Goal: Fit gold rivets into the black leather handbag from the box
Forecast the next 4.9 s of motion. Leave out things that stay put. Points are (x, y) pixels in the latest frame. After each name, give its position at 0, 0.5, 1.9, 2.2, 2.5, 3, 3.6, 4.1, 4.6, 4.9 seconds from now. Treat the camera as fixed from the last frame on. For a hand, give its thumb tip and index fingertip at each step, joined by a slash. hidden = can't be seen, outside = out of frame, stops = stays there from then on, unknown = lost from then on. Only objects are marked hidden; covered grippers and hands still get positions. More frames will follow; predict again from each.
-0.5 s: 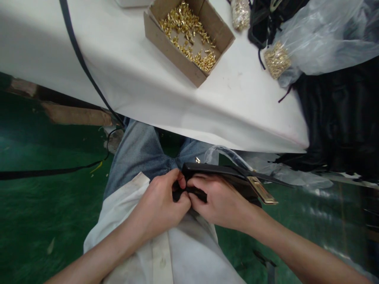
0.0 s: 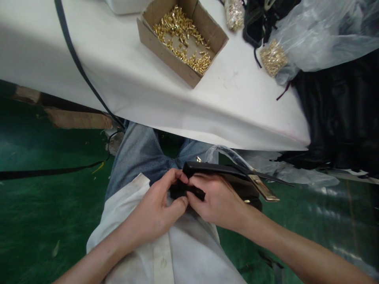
black leather handbag: (223, 178) (226, 180) (220, 200) (219, 194) (223, 206) (199, 228) (168, 227) (165, 219) (162, 214) (160, 212)
left hand: (183, 197)/(187, 184) (219, 208)/(195, 158) (186, 167)/(203, 148) (181, 167)/(198, 142) (193, 154)/(220, 138) (200, 208)/(205, 204) (186, 204)/(185, 206) (194, 201)/(186, 207) (195, 199)/(189, 205) (192, 203)/(192, 192)
right hand: (189, 193)/(187, 194) (192, 157)/(192, 164) (197, 157)/(202, 157) (200, 152)/(202, 154) (222, 153)/(227, 154) (226, 199)/(226, 200) (196, 203)/(197, 206) (203, 200)/(205, 209) (206, 189)/(202, 195) (201, 187)/(202, 198)

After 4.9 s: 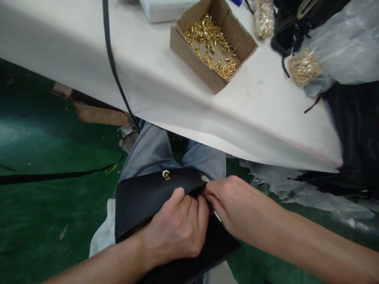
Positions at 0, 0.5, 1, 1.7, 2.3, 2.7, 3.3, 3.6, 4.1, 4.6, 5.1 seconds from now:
black leather handbag: (169, 217) (168, 214) (171, 211) (171, 206) (168, 206) (164, 209) (167, 210) (168, 210) (167, 208) stops
left hand: (203, 213)/(203, 201) (207, 216)/(200, 213) (204, 211)/(202, 200) (204, 214)/(202, 203) (202, 218)/(203, 203) (207, 226)/(202, 213) (205, 216)/(203, 199) (209, 223)/(204, 209) (208, 220)/(204, 207) (208, 221)/(204, 211) (210, 228)/(204, 220)
right hand: (213, 197)/(214, 209) (223, 199)/(211, 205) (215, 191)/(207, 197) (215, 193)/(204, 196) (217, 200)/(209, 204) (218, 204)/(207, 205) (215, 195)/(207, 199) (225, 201)/(212, 202) (223, 199)/(213, 205) (226, 202)/(214, 207) (224, 208)/(213, 211)

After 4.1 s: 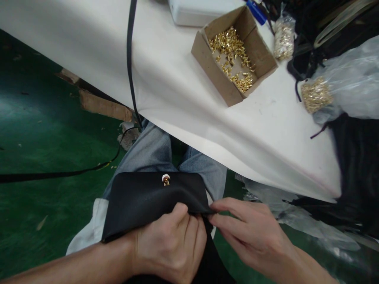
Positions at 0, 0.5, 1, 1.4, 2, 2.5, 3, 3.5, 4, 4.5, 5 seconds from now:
left hand: (204, 240)/(201, 224) (204, 240)/(201, 228) (205, 248)/(199, 237) (205, 251)/(198, 242) (207, 250)/(200, 240) (207, 247)/(207, 226) (206, 253)/(211, 227) (209, 243)/(202, 235) (208, 244)/(200, 238) (209, 243)/(199, 237) (205, 238)/(194, 236)
right hand: (222, 219)/(211, 223) (226, 223)/(212, 225) (223, 230)/(210, 230) (225, 236)/(212, 238) (217, 234)/(213, 238) (222, 227)/(216, 241) (220, 217)/(217, 235) (219, 217)/(217, 233) (221, 231)/(212, 232) (224, 227)/(219, 233) (217, 222)/(215, 227)

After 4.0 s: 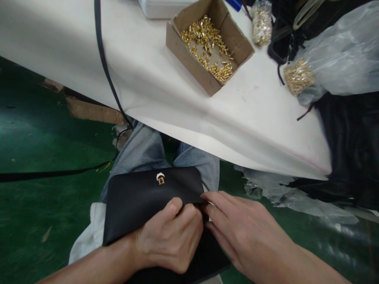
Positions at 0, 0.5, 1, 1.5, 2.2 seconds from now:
left hand: (200, 230)/(193, 226) (201, 229)/(193, 225) (198, 225)/(188, 225) (200, 228)/(193, 223) (199, 221)/(193, 217)
right hand: (212, 217)/(205, 219) (216, 213)/(212, 220) (208, 209)/(208, 214) (211, 212)/(212, 220) (210, 209)/(207, 216)

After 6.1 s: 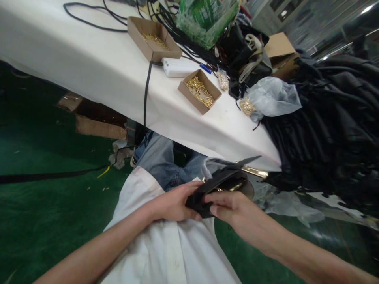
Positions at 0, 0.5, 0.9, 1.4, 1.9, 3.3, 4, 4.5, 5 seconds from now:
black leather handbag: (219, 186) (218, 176) (214, 188) (217, 180) (215, 177) (214, 176) (214, 179) stops
left hand: (200, 222)/(214, 199) (203, 208)/(201, 199) (192, 171)/(192, 159) (190, 175)/(188, 167) (188, 171)/(191, 170) (194, 169)/(189, 173) (179, 174)/(184, 177) (182, 173)/(186, 178) (183, 171)/(187, 176)
right hand: (210, 210)/(201, 211) (210, 199)/(213, 204) (194, 175)/(200, 182) (193, 175)/(191, 178) (191, 170)/(186, 176) (192, 172)/(190, 176) (189, 171)/(190, 178) stops

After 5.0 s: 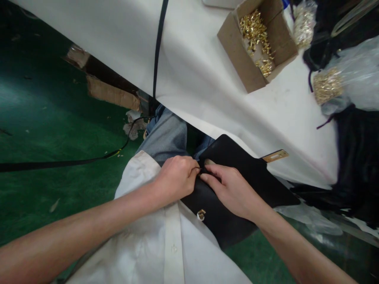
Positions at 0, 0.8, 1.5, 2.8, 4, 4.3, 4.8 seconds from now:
black leather handbag: (234, 193) (230, 193) (229, 193) (225, 194) (217, 199) (218, 201) (221, 203)
left hand: (196, 169)/(199, 176) (200, 170)/(201, 177) (199, 174)/(199, 178) (200, 174)/(201, 177) (205, 179)/(210, 176) (205, 178)/(211, 176) (207, 182)/(213, 179)
right hand: (203, 173)/(207, 185) (207, 178)/(205, 181) (204, 180)/(206, 179) (202, 178)/(205, 176) (202, 183)/(206, 185) (201, 183)/(205, 187) (208, 185)/(215, 192)

